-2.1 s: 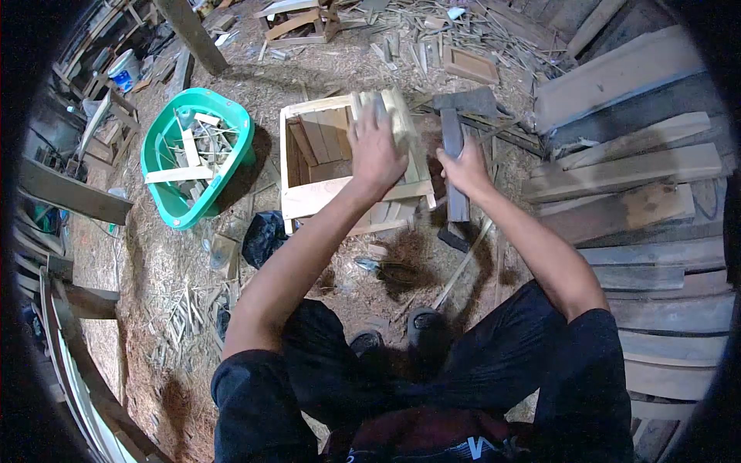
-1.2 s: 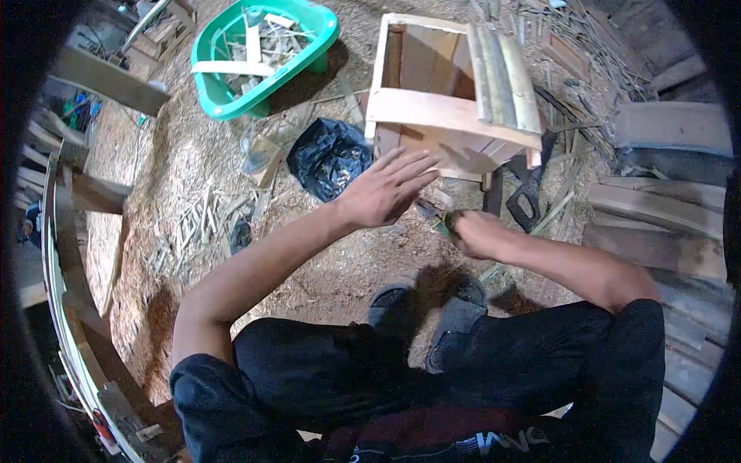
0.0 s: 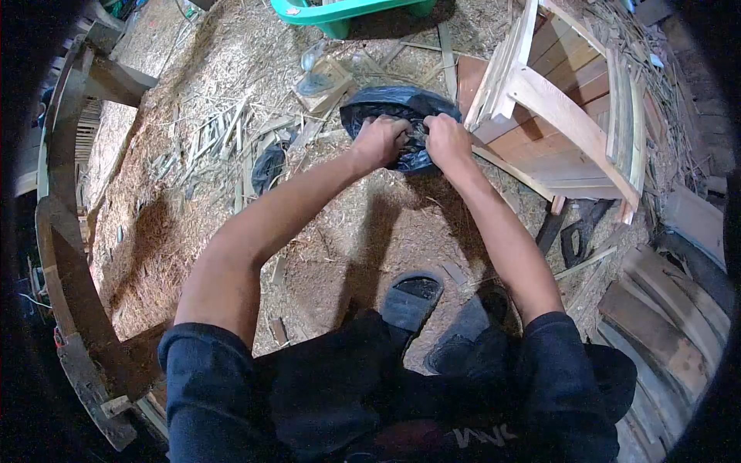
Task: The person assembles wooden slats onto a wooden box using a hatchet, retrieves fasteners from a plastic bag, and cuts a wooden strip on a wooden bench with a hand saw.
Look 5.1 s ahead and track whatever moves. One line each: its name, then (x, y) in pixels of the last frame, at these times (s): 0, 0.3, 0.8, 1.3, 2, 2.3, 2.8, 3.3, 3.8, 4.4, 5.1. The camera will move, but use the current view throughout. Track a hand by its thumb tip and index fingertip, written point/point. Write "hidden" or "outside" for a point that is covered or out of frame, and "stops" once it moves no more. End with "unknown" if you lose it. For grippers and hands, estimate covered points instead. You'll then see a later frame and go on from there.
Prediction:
hatchet with wooden handle: (550, 229) (550, 229) (550, 229) (550, 229) (550, 229) (550, 229) (550, 229) (550, 229) (550, 229) (550, 229) (574, 245)
small metal nails: hidden hidden (421, 130) (416, 124) (423, 123) (420, 124) (414, 126) (419, 127) (412, 114) (468, 185) hidden
left hand: (403, 143)/(407, 132) (398, 147)/(407, 136) (396, 151)/(406, 136) (393, 117)/(409, 118) (404, 125)/(409, 119) (406, 124)/(406, 118) (406, 122)/(407, 117) (394, 113)/(408, 119) (401, 107)/(411, 108) (470, 178)/(468, 182) (610, 249)/(610, 244)
right hand: (434, 131)/(429, 128) (428, 133)/(426, 135) (422, 127)/(426, 127) (420, 122)/(412, 124) (424, 121)/(418, 120) (425, 123)/(422, 120) (420, 128)/(422, 124) (425, 127)/(428, 125) (427, 121)/(430, 123) (505, 227)/(506, 227) (565, 222)/(560, 227)

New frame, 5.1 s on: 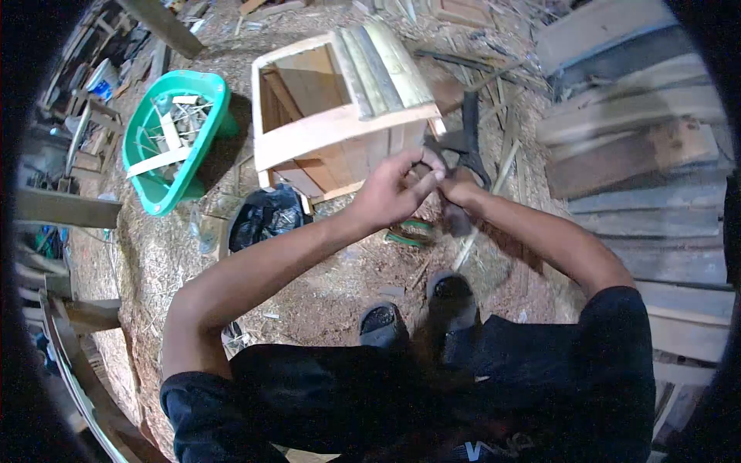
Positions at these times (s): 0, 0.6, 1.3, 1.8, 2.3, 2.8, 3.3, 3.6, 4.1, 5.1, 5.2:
hatchet with wooden handle: (456, 185) (456, 30) (378, 19) (378, 21) (373, 20) (351, 13) outside (350, 16) (346, 12) (348, 11) outside
left hand: (435, 173)/(434, 168) (324, 27)/(319, 28) (328, 25)/(321, 25) (333, 27)/(323, 28) (331, 32)/(327, 29) (328, 32)/(321, 29) (329, 31)/(322, 28) (329, 30)/(321, 28) (329, 32)/(310, 45) stops
right hand: (428, 179)/(436, 183) (437, 27)/(438, 35) (363, 17)/(363, 24) (363, 18)/(364, 25) (359, 23)/(368, 21) (362, 29)/(360, 4) (366, 17)/outside (365, 33)/(364, 6) (360, 31)/(360, 6) (369, 29)/(362, 6) (363, 17)/outside

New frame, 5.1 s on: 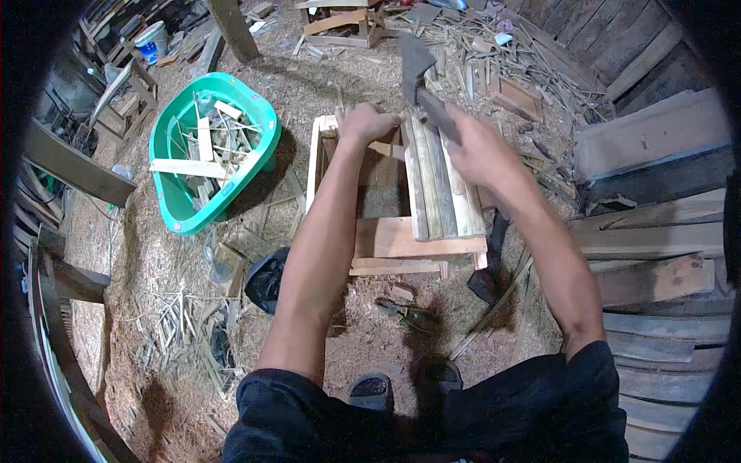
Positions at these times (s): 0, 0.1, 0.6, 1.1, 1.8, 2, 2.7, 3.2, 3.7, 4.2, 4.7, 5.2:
hatchet with wooden handle: (439, 116) (443, 106) (435, 87) (432, 107) (439, 86) (433, 123) (441, 89) (435, 124) (442, 122) (444, 93) (438, 100) (437, 109)
left hand: (403, 119)/(379, 121) (405, 123)/(380, 119) (411, 132)/(386, 118) stops
right hand: (453, 146)/(452, 112) (454, 135)/(456, 100) (444, 121)/(446, 86) (439, 134)/(443, 99) (442, 111)/(451, 73) (445, 148)/(443, 114) (450, 116)/(454, 78) (445, 147)/(444, 114) (453, 143)/(453, 114) (452, 116)/(455, 80) (445, 127)/(449, 91) (445, 139)/(451, 107)

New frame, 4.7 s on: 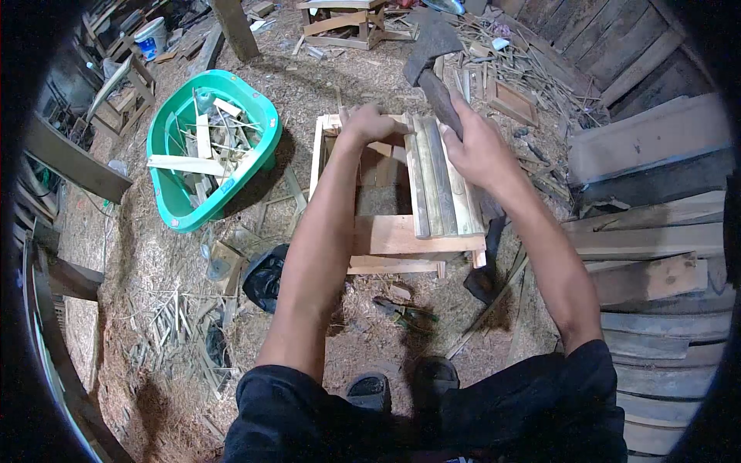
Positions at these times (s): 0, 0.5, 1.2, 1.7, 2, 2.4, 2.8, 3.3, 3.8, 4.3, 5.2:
hatchet with wooden handle: (441, 102) (439, 111) (460, 88) (439, 135) (444, 132) (504, 200) (486, 298) (469, 318) stops
left hand: (411, 133)/(386, 121) (412, 134)/(385, 120) (399, 135)/(387, 119) (397, 135)/(380, 106) (395, 134)/(376, 102) (446, 189)/(418, 166) (480, 314)/(498, 299) (479, 329)/(483, 314) (498, 284)/(498, 264) (469, 259)/(465, 247) (504, 259)/(505, 246)
right hand: (449, 128)/(452, 93) (448, 140)/(454, 109) (460, 114)/(474, 77) (452, 148)/(450, 115) (449, 145)/(450, 129) (495, 204)/(497, 202) (484, 292)/(482, 291) (492, 317)/(488, 318) (510, 265)/(509, 267) (495, 253)/(506, 244) (512, 241)/(512, 241)

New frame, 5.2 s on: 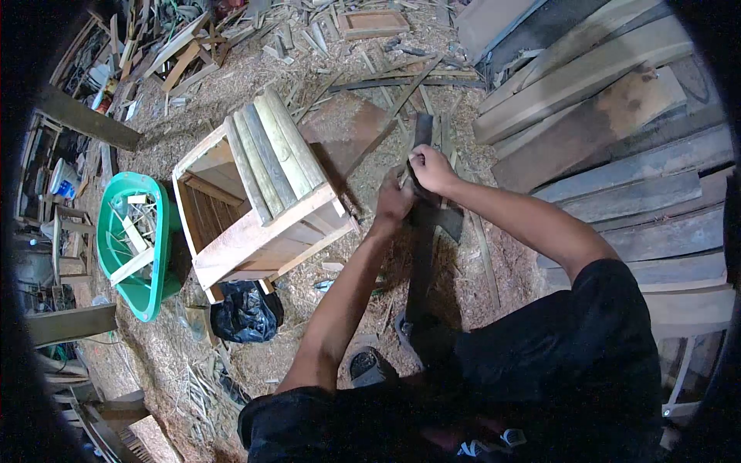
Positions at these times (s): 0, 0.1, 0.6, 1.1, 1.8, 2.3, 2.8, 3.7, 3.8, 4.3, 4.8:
long thin wooden strip: (483, 249) (483, 249) (483, 249) (456, 201) (436, 137) (330, 98) (256, 166) (286, 254) (288, 254) stops
left hand: (411, 178)/(408, 165) (409, 177)/(403, 164) (397, 183)/(395, 171) (407, 183)/(404, 173) (437, 172)/(440, 164) (350, 145)/(337, 136) (284, 224)/(289, 222) (240, 197)/(242, 199) (243, 198)/(246, 202) (248, 197)/(247, 202) (248, 194)/(250, 199)
right hand: (411, 155)/(414, 155) (414, 153)/(416, 150) (447, 169)/(458, 158) (462, 145)/(468, 150) (424, 69)/(423, 65) (321, 65)/(312, 71) (237, 147)/(230, 150) (266, 275)/(270, 274) (271, 274)/(275, 272) (277, 249)/(275, 257) (264, 240)/(274, 261)

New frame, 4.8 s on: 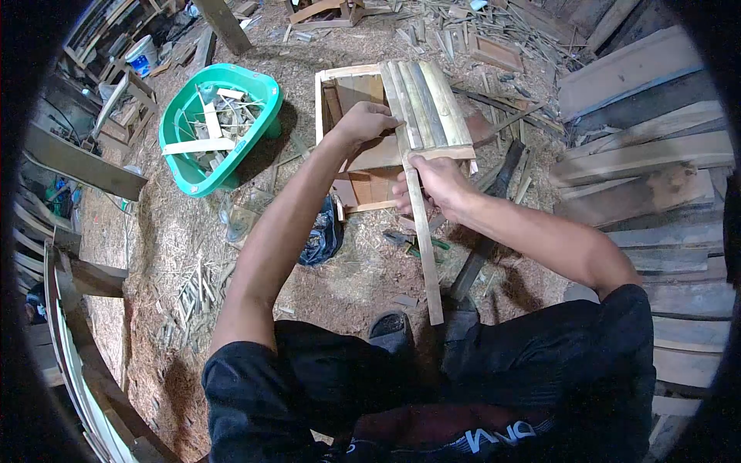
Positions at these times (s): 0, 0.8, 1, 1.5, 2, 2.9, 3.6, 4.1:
long thin wooden strip: (413, 183) (413, 180) (413, 179) (413, 180) (420, 156) (443, 175) (501, 206) (522, 162)
left hand: (404, 120)/(399, 125) (402, 122)/(395, 130) (403, 120)/(396, 130) (402, 119)/(396, 130) (378, 106)/(354, 91) (453, 181)/(435, 168) (456, 229)/(442, 238) (475, 196)/(470, 208)
right hand: (413, 154)/(403, 178) (413, 154)/(403, 177) (412, 153)/(403, 177) (412, 153)/(403, 178) (420, 153)/(422, 179) (475, 174)/(481, 173) (489, 245)/(495, 247) (476, 215)/(487, 206)

